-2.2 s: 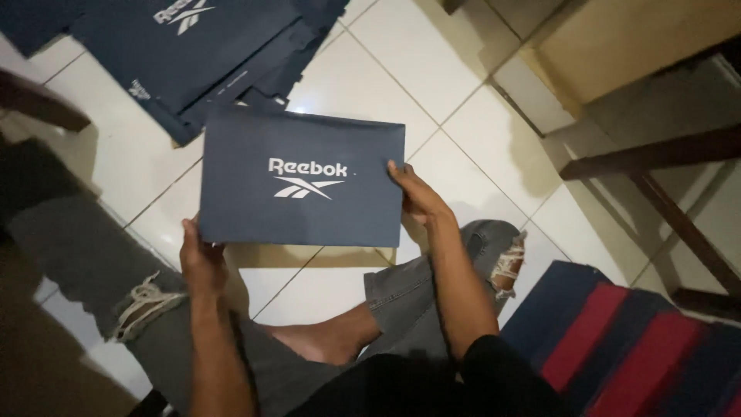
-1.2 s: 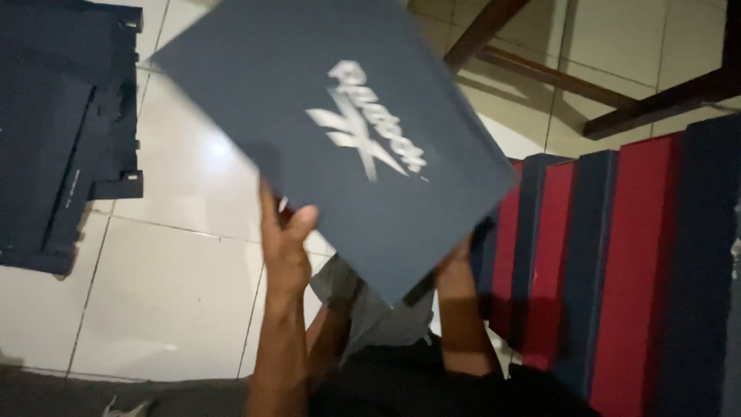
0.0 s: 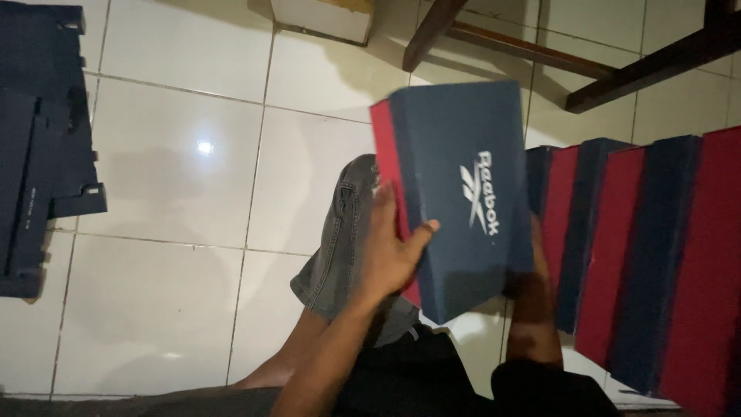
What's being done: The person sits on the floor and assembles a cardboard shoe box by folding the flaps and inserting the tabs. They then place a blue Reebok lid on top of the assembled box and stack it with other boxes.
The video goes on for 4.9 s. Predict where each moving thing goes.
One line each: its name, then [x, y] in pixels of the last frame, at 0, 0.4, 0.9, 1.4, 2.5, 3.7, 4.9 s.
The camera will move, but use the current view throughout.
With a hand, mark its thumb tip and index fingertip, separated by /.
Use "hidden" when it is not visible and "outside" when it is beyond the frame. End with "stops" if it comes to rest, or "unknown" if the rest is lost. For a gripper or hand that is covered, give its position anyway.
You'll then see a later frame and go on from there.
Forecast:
assembled navy and red Reebok shoe box: [454, 197] [486, 202] [507, 220] [341, 220] stops
unfolded cardboard Reebok shoe box blank: [37, 139] [37, 139] [37, 139] [37, 139] outside outside outside
left hand: [441, 222]/[389, 180] [474, 217]/[430, 184] [459, 229]/[437, 202] [432, 263]/[434, 250] [30, 234]/[20, 244] [78, 279]/[99, 274] [105, 260]/[71, 261]
right hand: [539, 192]/[526, 188] [565, 202]/[534, 201] [514, 246]/[530, 254] [415, 191]/[422, 178] [233, 217]/[240, 222] [190, 192]/[191, 194] [213, 141]/[202, 131]

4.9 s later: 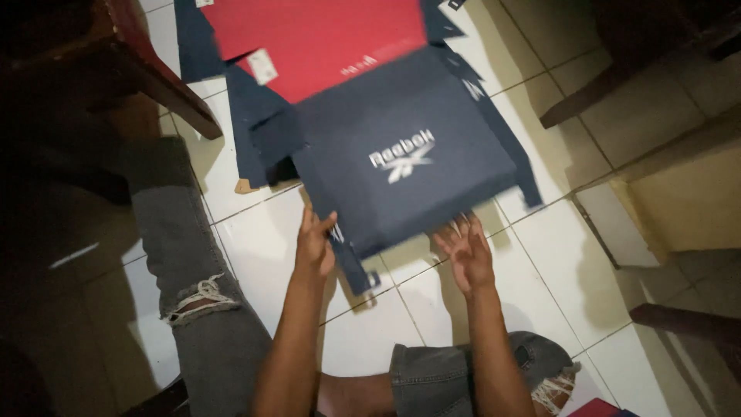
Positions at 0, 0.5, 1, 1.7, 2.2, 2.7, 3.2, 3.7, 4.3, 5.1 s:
unfolded cardboard Reebok shoe box blank: [365, 98] [463, 113] [410, 150] [398, 174] [368, 155] [429, 175] [429, 174] [438, 180] [412, 181] [364, 199]
left hand: [337, 211]/[319, 189] [397, 225]/[383, 207] [284, 217]/[324, 211] [333, 246]/[333, 238] [340, 245]/[341, 239] [455, 281]/[444, 264] [472, 319]/[474, 320] [281, 234]/[267, 225] [314, 256]/[311, 251] [343, 314]/[337, 307]
right hand: [473, 228]/[465, 211] [500, 242]/[491, 233] [412, 282]/[380, 257] [378, 315]/[373, 299] [400, 302]/[409, 326] [395, 286]/[400, 278] [435, 251]/[433, 252] [483, 252]/[482, 242] [493, 233]/[513, 210] [461, 266]/[480, 269]

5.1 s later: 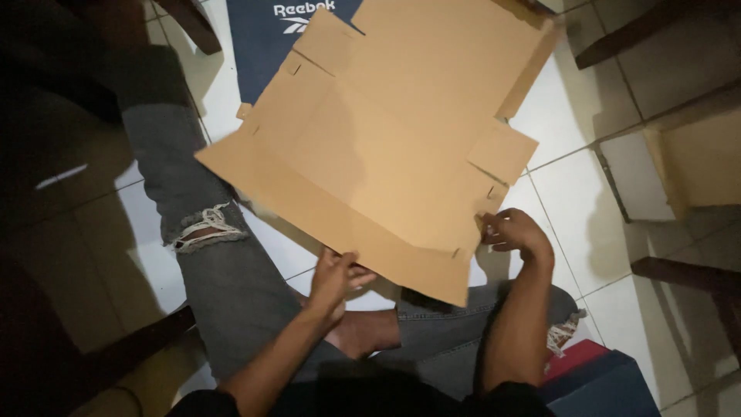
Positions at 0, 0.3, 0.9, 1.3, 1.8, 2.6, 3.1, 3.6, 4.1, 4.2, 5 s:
unfolded cardboard Reebok shoe box blank: [388, 133] [405, 120] [406, 129] [405, 128] [401, 124] [395, 115] [401, 118] [399, 113] [400, 113] [400, 112] [425, 126]
left hand: [356, 255]/[349, 248] [390, 261]/[384, 248] [272, 200]/[272, 191] [261, 187]/[276, 170] [268, 153]/[285, 142] [279, 153]/[290, 152] [245, 144]/[255, 143] [255, 129]/[287, 142] [248, 145]/[257, 151] [254, 150]/[256, 153] [304, 117]/[302, 113]
right hand: [480, 214]/[497, 218] [499, 200]/[516, 194] [521, 211]/[515, 212] [528, 210]/[502, 207] [520, 233]/[504, 221] [485, 213]/[493, 210] [497, 234]/[510, 233] [475, 243]/[482, 226] [469, 222]/[474, 222] [470, 221]/[472, 222] [526, 224]/[529, 226]

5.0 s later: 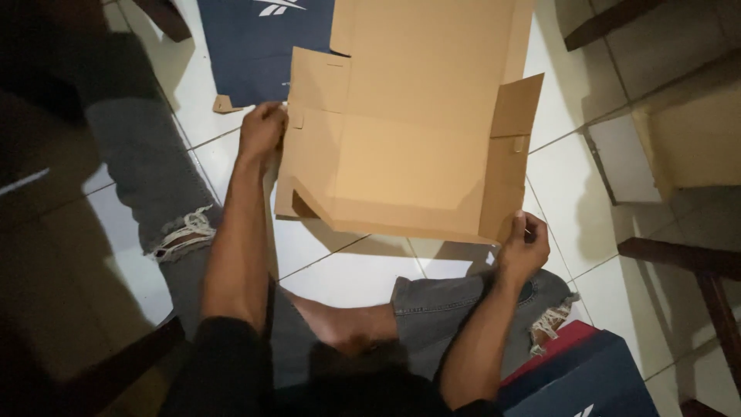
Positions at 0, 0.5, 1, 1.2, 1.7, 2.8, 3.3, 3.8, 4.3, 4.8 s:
unfolded cardboard Reebok shoe box blank: [417, 116] [417, 120] [417, 119] [416, 122] [413, 122] [397, 119] [398, 122] [394, 116] [380, 114] [376, 112]
left hand: [287, 110]/[285, 104] [294, 107]/[302, 90] [288, 110]/[293, 90] [289, 139]/[283, 98] [298, 149]/[306, 128] [298, 198]/[296, 194] [297, 196]/[297, 195] [287, 190]/[283, 182] [246, 180]/[223, 165] [448, 248]/[439, 225]
right hand: [520, 213]/[523, 215] [517, 211]/[519, 214] [519, 211]/[520, 216] [519, 211]/[520, 215] [508, 208]/[511, 213] [486, 206]/[484, 218] [489, 206]/[489, 210] [472, 221]/[475, 216] [462, 218]/[464, 216] [449, 224]/[454, 218]

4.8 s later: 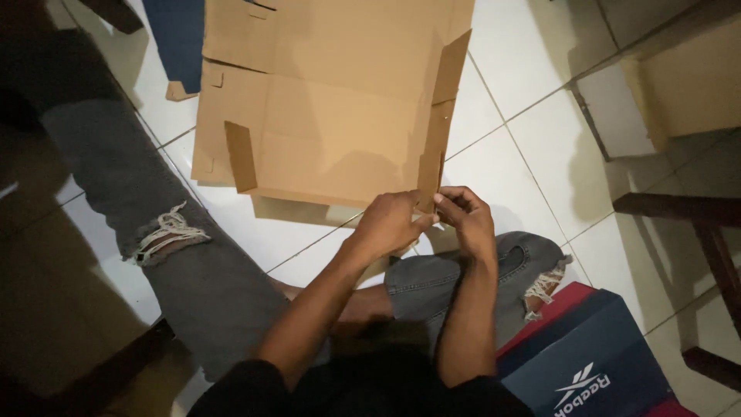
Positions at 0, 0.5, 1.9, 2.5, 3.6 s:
unfolded cardboard Reebok shoe box blank: [345, 87] [353, 88] [348, 88] [352, 89] [400, 105]
left hand: [432, 223]/[422, 199] [431, 202]/[433, 188] [427, 199]/[430, 195] [384, 194]/[396, 170] [322, 225]/[326, 215]
right hand: [433, 197]/[438, 191] [448, 196]/[453, 183] [435, 195]/[436, 189] [459, 193]/[465, 183] [354, 198]/[359, 198]

